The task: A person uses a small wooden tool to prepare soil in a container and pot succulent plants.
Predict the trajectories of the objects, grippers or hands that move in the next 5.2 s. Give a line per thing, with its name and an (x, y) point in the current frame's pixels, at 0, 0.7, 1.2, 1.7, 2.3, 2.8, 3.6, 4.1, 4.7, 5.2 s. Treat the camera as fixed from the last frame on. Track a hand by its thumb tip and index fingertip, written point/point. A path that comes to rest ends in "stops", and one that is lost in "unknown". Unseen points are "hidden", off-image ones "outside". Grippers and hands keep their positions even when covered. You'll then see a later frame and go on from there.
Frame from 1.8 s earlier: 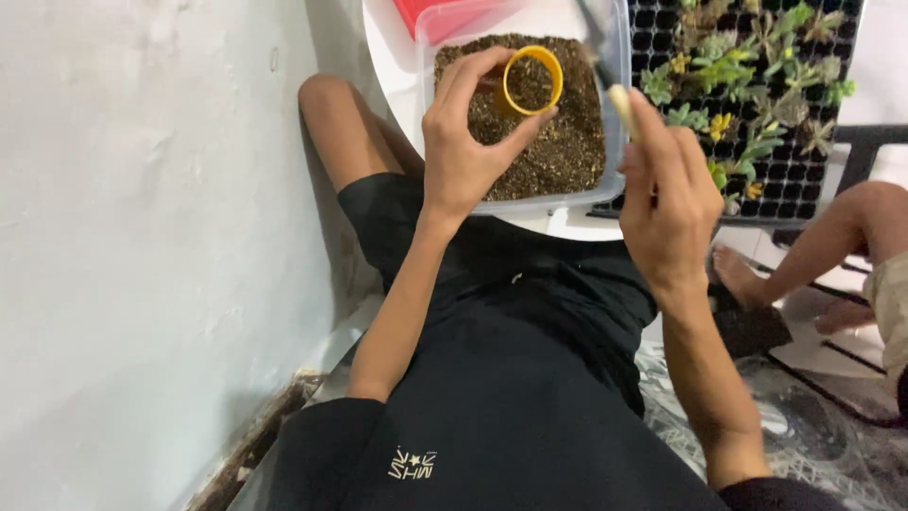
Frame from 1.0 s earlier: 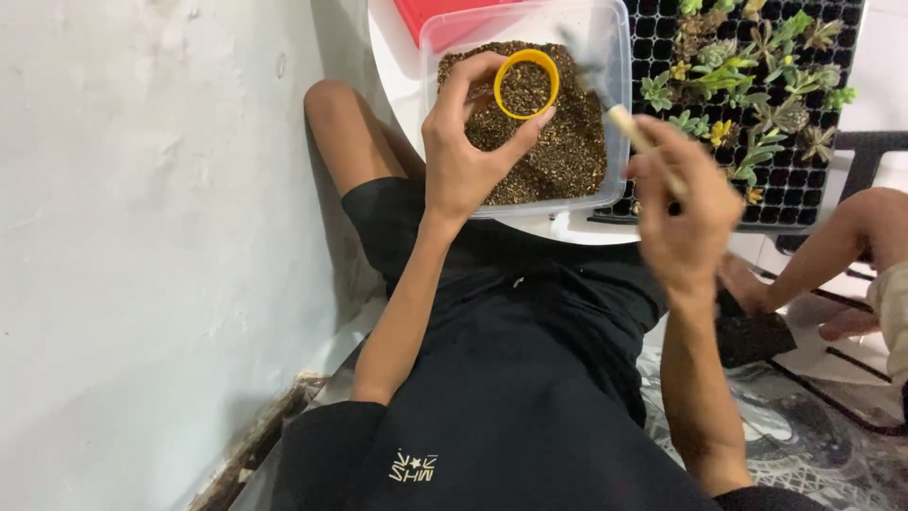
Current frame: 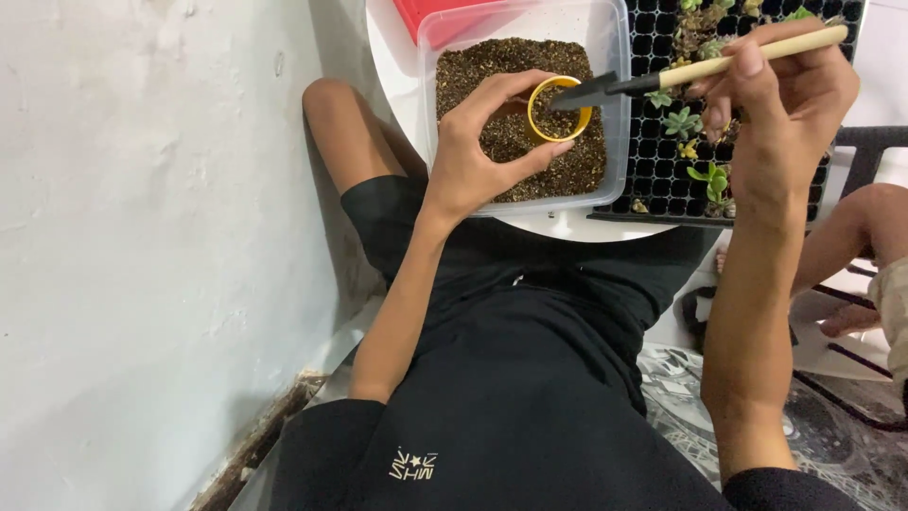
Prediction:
small yellow pot: (559, 109) (555, 104) (552, 107) (553, 109) (548, 104) (500, 59) (497, 67) (500, 65) (496, 56) (502, 53)
mini trowel with wooden handle: (692, 72) (690, 66) (681, 66) (677, 63) (686, 68) (624, 111) (570, 146) stops
left hand: (563, 149)/(552, 75) (560, 146)/(545, 72) (559, 147)/(542, 72) (558, 147)/(542, 74) (559, 144)/(535, 74) (531, 92)/(483, 45) (528, 95)/(476, 51) (532, 96)/(477, 51) (525, 91)/(478, 40) (533, 89)/(485, 39)
right hand: (732, 50)/(733, 43) (739, 41)/(739, 30) (725, 44)/(727, 30) (719, 45)/(723, 37) (731, 51)/(737, 47) (637, 103)/(646, 100) (899, 240)/outside (701, 224)/(718, 207) outside outside

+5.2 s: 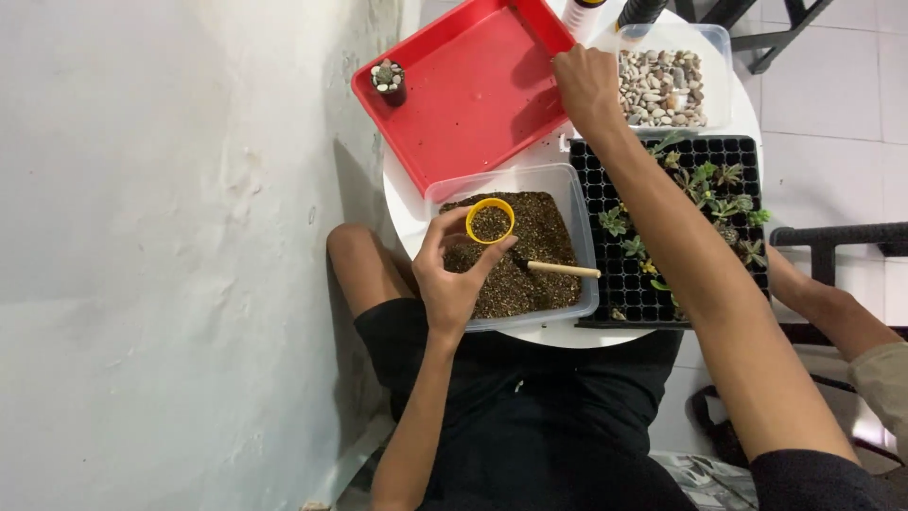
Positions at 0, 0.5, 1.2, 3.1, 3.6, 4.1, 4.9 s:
small yellow pot: (490, 221) (487, 230) (491, 243) (506, 232) stops
left hand: (513, 244)/(477, 212) (511, 253)/(475, 222) (513, 269)/(475, 229) (522, 247)/(491, 216) (525, 248)/(488, 217) (529, 251)/(496, 223) (528, 251)/(497, 221)
right hand: (575, 74)/(577, 76) (572, 77)/(576, 83) (624, 195)/(578, 195) unknown

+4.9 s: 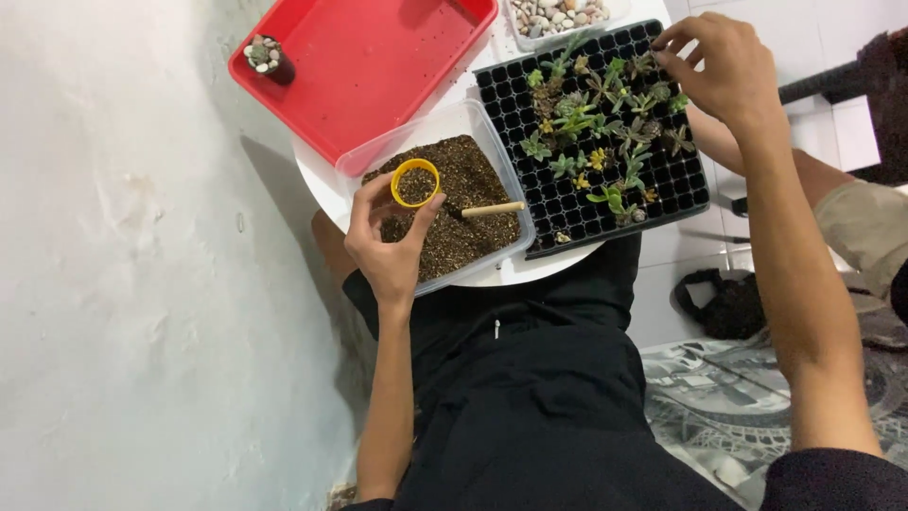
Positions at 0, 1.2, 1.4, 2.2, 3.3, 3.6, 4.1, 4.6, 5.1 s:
small yellow pot: (414, 183) (420, 184) (421, 182) (420, 184) (424, 188) (407, 185) (397, 193) stops
brownish-green succulent cutting: (678, 139) (676, 133) (681, 131) (676, 138) (689, 124) (555, 143) (435, 154) (430, 163) (387, 197)
left hand: (441, 198)/(399, 177) (444, 200)/(403, 176) (446, 199)/(406, 175) (446, 201)/(405, 180) (449, 206)/(406, 181) (434, 198)/(390, 176) (422, 206)/(376, 185) stops
right hand: (667, 57)/(666, 48) (690, 132)/(705, 123) (691, 130)/(704, 118) (683, 144)/(700, 129) (701, 122)/(714, 99) (573, 141)/(573, 112) (456, 147)/(446, 129) (447, 156)/(442, 142) (406, 186)/(395, 170)

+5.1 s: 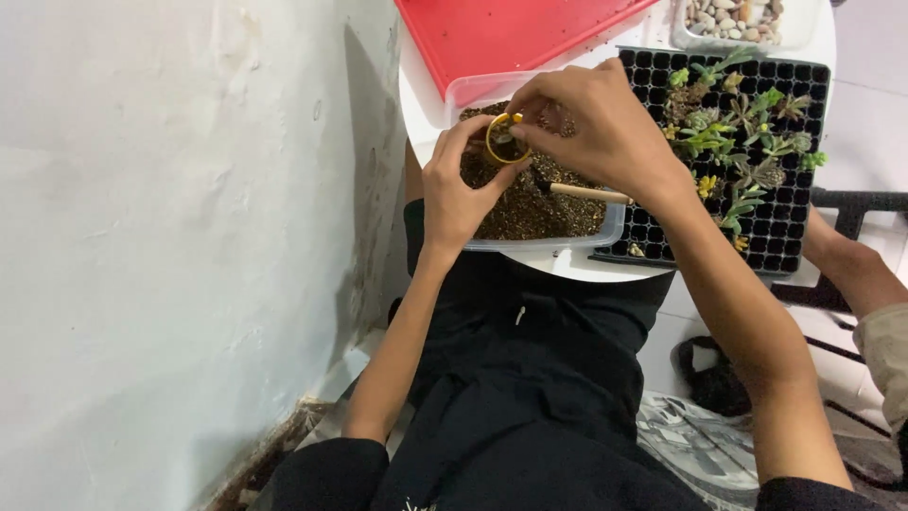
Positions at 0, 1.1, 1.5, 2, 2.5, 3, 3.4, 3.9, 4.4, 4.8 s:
mini trowel with wooden handle: (575, 190) (575, 190) (575, 190) (575, 190) (569, 192) (579, 180) (609, 115) (572, 170) (608, 170) (631, 162)
right hand: (523, 132)/(521, 110) (512, 132)/(509, 107) (514, 134)/(518, 92) (518, 130)/(524, 87) (559, 182)/(582, 165) (587, 178)/(596, 175) (612, 110)/(618, 98) (571, 169)/(584, 161) (612, 174)/(623, 169) (636, 174)/(648, 163)

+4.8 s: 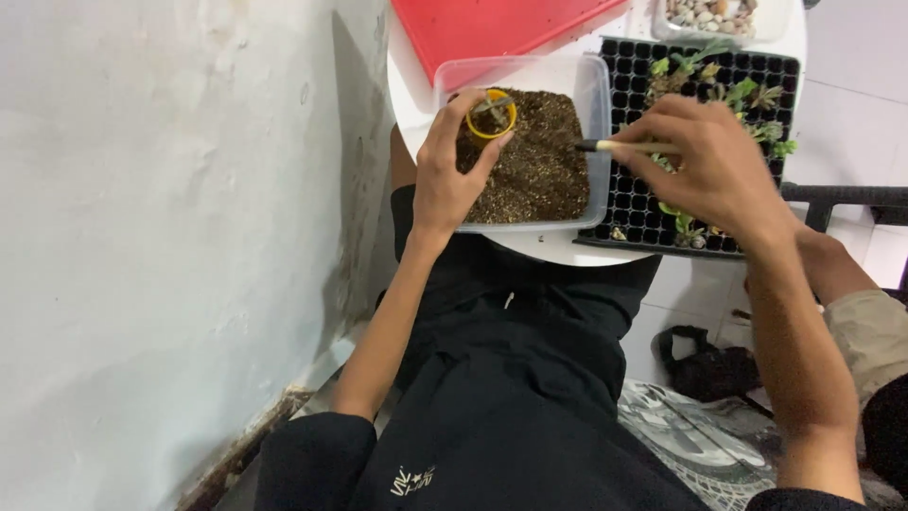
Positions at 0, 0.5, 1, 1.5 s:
small yellow pot: (491, 115) (487, 128) (488, 126) (507, 125)
mini trowel with wooden handle: (613, 146) (576, 134) (593, 136) (615, 112)
brownish-green succulent cutting: (494, 108) (493, 113) (492, 114) (510, 117)
left hand: (510, 141)/(482, 96) (508, 147)/(481, 98) (510, 146)/(481, 99) (518, 157)/(498, 108)
right hand: (618, 153)/(629, 144) (582, 140)/(598, 128) (600, 141)/(619, 133) (629, 133)/(628, 112)

